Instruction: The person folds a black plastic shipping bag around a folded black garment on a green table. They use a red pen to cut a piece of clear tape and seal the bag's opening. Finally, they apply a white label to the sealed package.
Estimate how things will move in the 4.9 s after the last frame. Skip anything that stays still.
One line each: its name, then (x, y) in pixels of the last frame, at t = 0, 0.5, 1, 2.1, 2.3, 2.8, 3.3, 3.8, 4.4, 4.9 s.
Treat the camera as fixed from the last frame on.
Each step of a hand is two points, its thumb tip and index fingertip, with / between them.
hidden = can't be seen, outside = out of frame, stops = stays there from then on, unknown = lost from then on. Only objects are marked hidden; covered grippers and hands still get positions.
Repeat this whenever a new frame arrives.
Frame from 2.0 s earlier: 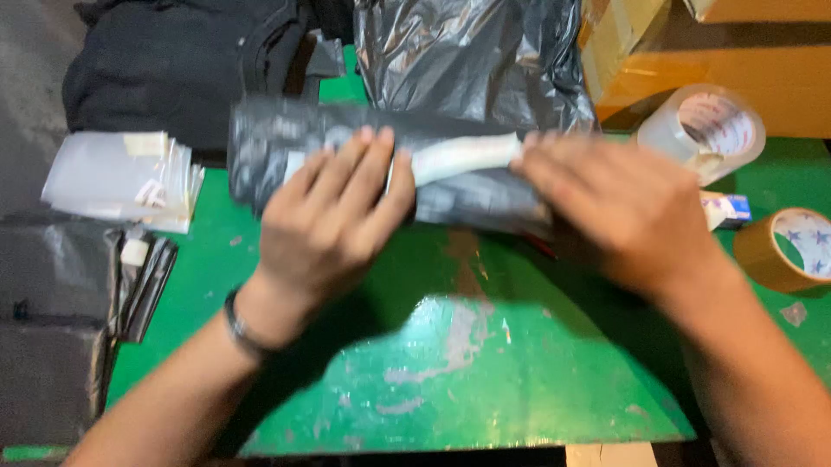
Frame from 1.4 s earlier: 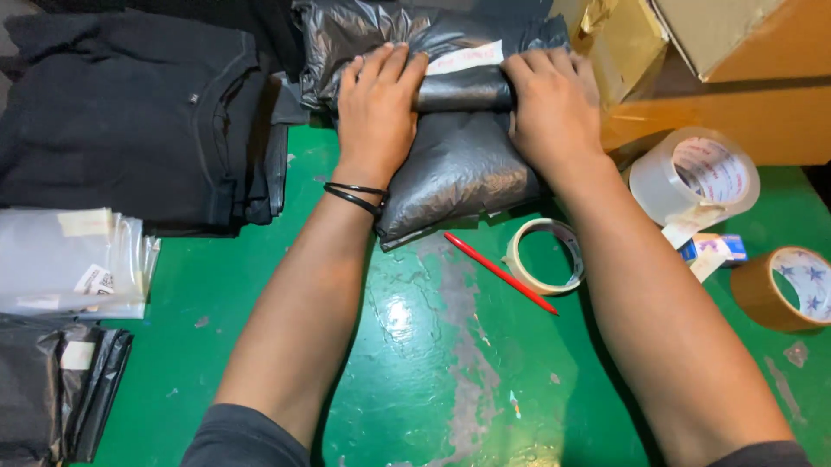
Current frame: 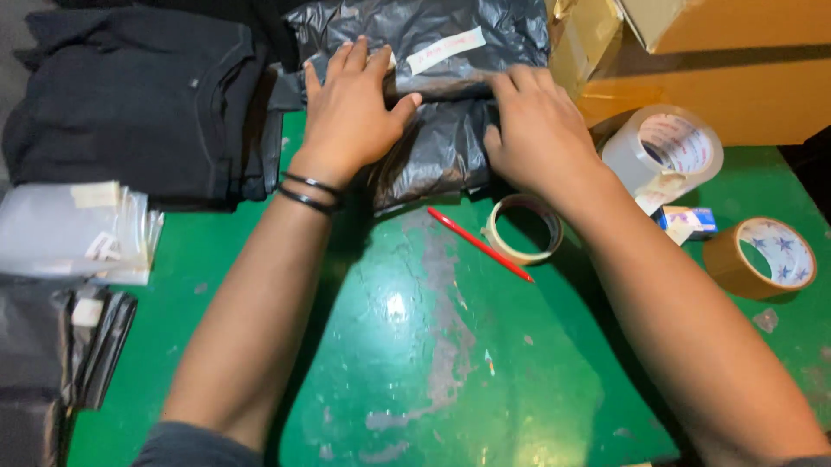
black plastic package with white labels: (422, 49) (417, 63) (417, 63) (417, 63) (417, 63) (424, 46) (423, 47) (425, 36) (387, 93) (387, 93)
black plastic bag with folded garment: (439, 149) (439, 149) (439, 149) (439, 149) (439, 149) (447, 142) (455, 138) (461, 141) (451, 183) (379, 227)
left hand: (417, 100)/(387, 49) (376, 299)/(367, 236) (205, 208)/(196, 195) (159, 306)/(66, 264) (355, 249)/(345, 178) (410, 111)/(413, 62) (400, 103)/(415, 69) (400, 87)/(412, 57) (400, 256)/(390, 152) (277, 284)/(306, 241)
right hand: (492, 130)/(484, 76) (467, 252)/(468, 236) (386, 285)/(373, 273) (342, 297)/(329, 278) (411, 239)/(392, 201) (475, 177)/(469, 140) (468, 165)/(459, 130) (469, 174)/(458, 151) (457, 194)/(451, 156) (435, 229)/(401, 213)

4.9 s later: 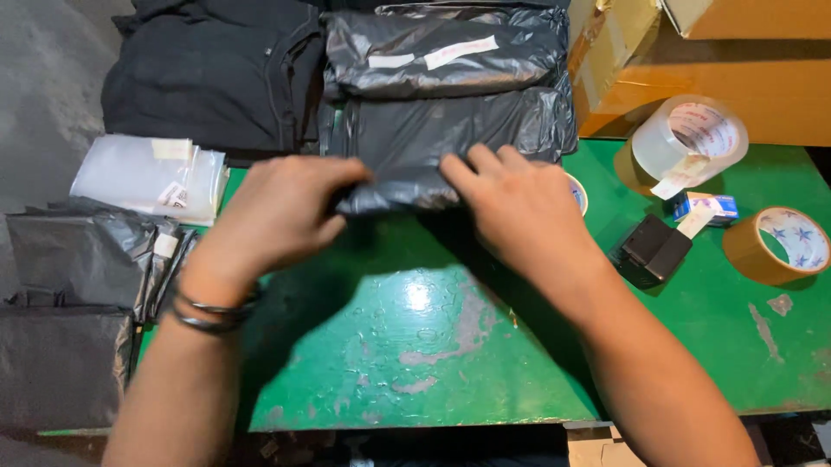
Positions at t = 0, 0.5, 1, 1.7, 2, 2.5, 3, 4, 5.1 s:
black plastic package with white labels: (444, 54) (451, 49) (478, 38) (473, 72) stops
black plastic bag with folded garment: (444, 156) (455, 176) (456, 176) (400, 250) (403, 252) (408, 302) (412, 341) (397, 350) (386, 214)
left hand: (336, 223)/(363, 188) (435, 108)/(454, 48) (462, 112)/(473, 62) (360, 246)/(366, 188) (347, 268)/(354, 202) (334, 447)/(350, 404) outside/(314, 418) (262, 393)/(296, 342) (444, 336)/(462, 235)
right hand: (479, 183)/(449, 168) (441, 234)/(430, 222) (429, 237)/(421, 225) (421, 344)/(383, 313) (447, 348)/(432, 324) (464, 444)/(457, 413) (527, 460)/(492, 418) (492, 411)/(526, 336) (510, 316)/(519, 264)

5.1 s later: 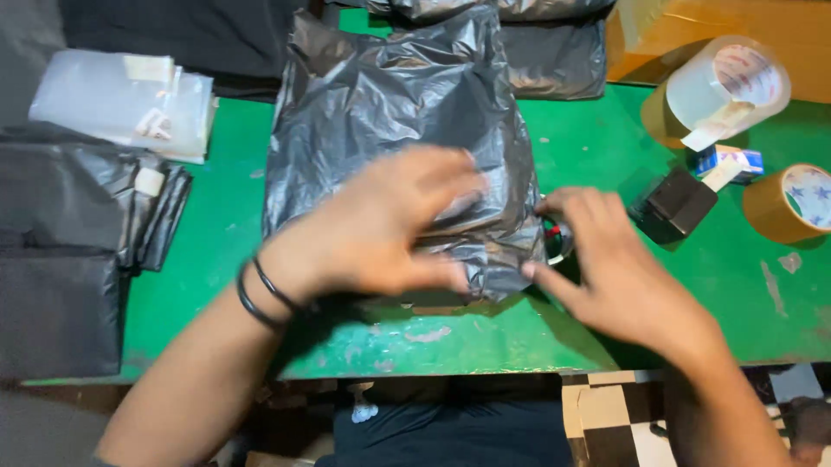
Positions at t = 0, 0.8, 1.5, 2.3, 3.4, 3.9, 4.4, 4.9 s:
black plastic bag with folded garment: (403, 156) (431, 145) (442, 160) (446, 149) (442, 152) (435, 151) (438, 150) (442, 151)
cream masking tape roll: (552, 237) (553, 187) (561, 193) (555, 191) (560, 176) (558, 174) (554, 174) (612, 125)
left hand: (464, 290)/(484, 183) (403, 180)/(433, 164) (557, 230)/(555, 219) (566, 218)/(550, 217) (556, 212)/(545, 209) (551, 218)/(541, 209) (536, 211)/(528, 208) (527, 202)/(520, 205)
right hand: (525, 271)/(538, 218) (600, 199)/(570, 190) (542, 263)/(583, 214) (561, 238)/(577, 216) (554, 223)/(585, 202) (556, 221)/(584, 205) (571, 223)/(573, 196) (607, 176)/(628, 148)

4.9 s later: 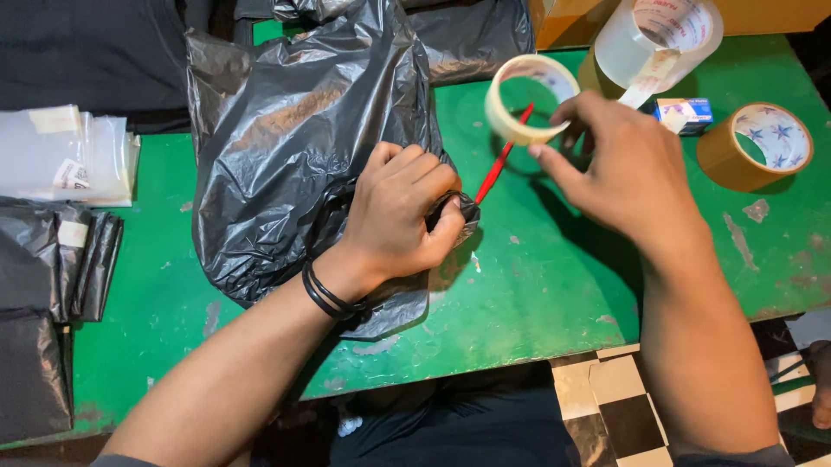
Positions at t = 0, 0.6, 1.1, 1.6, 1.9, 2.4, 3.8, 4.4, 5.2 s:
black plastic bag with folded garment: (322, 162) (327, 162) (325, 161) (316, 165) (310, 183) (310, 183) (310, 183) (310, 194) (330, 251)
cream masking tape roll: (532, 100) (682, 15) (699, 5) stops
red pen: (504, 154) (504, 154) (541, 145) (536, 76) (430, 150) (460, 145) (617, 103) (583, 105) (583, 105)
left hand: (452, 196)/(444, 200) (463, 201)/(450, 205) (460, 204)/(451, 202) (479, 202)/(472, 184) (439, 157)/(450, 168) (443, 159)/(443, 155) (369, 114)/(370, 83) (338, 312)/(290, 289) (281, 327)/(270, 302)
right hand: (542, 153)/(559, 120) (695, 40)/(705, 12) (547, 150)/(533, 143) (557, 118)/(556, 89) (467, 191)/(474, 149) (550, 102)/(539, 120) (597, 102)/(616, 95) (385, 278)/(440, 233) (515, 324)/(509, 301)

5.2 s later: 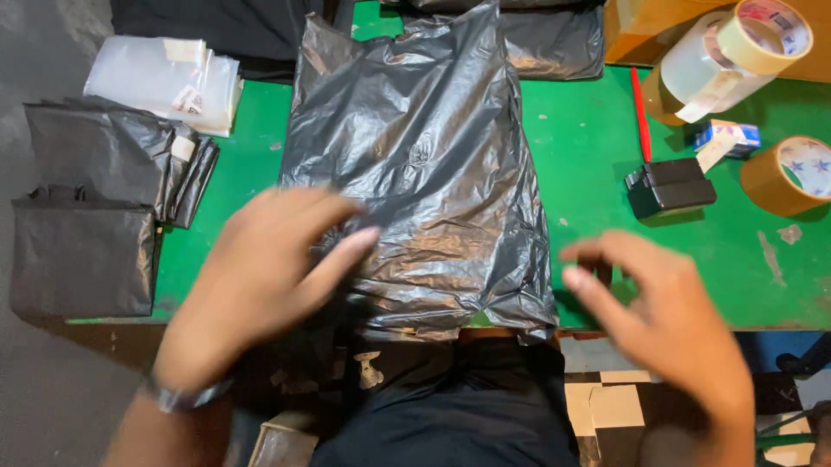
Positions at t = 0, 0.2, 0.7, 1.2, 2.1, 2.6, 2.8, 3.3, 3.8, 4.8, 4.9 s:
black plastic bag with folded garment: (415, 182) (415, 182) (435, 179) (430, 182) (430, 195) (434, 192) (436, 187) (429, 186) (422, 193) (434, 191) (432, 190)
left hand: (374, 240)/(362, 222) (516, 102)/(472, 100) (475, 20)/(473, 39) (495, 17)/(459, 29) (489, 58)/(475, 27) (515, 10)/(492, 10) (497, 0)/(505, 16) (491, 9)/(492, 15) (493, 9)/(490, 20) (500, 27)/(517, 8) (489, 47)/(519, 9)
right hand: (569, 278)/(563, 262) (540, 164)/(549, 160) (504, 117)/(511, 140) (508, 104)/(514, 112) (504, 109)/(516, 122) (511, 110)/(531, 93) (528, 71)/(529, 49) (534, 47)/(514, 54) (556, 313)/(565, 246) (490, 92)/(512, 107) (493, 102)/(504, 111)

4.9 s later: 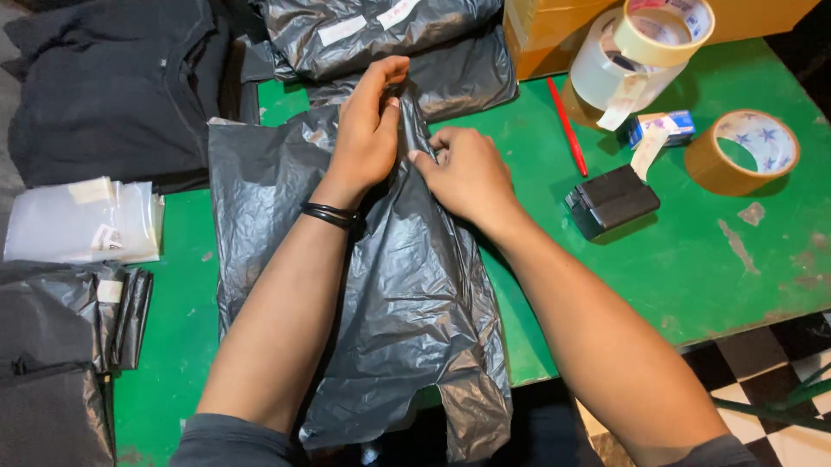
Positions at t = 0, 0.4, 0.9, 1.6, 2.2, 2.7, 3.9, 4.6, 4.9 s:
black plastic bag with folded garment: (364, 270) (363, 270) (363, 262) (348, 266) (346, 270) (345, 268) (334, 276) stops
left hand: (391, 104)/(407, 63) (425, 115)/(433, 98) (436, 126)/(439, 92) (456, 226)/(449, 229) (454, 228)/(451, 232) (460, 236)/(459, 239) (424, 175)/(425, 147) (412, 233)/(427, 197) (361, 274)/(367, 224)
right hand: (411, 155)/(427, 158) (430, 161)/(443, 171) (481, 277)/(490, 236) (486, 308)/(497, 274) (487, 306)/(490, 298) (526, 311)/(494, 278) (445, 361)/(441, 332) (432, 299)/(434, 293) (440, 299)/(447, 296)

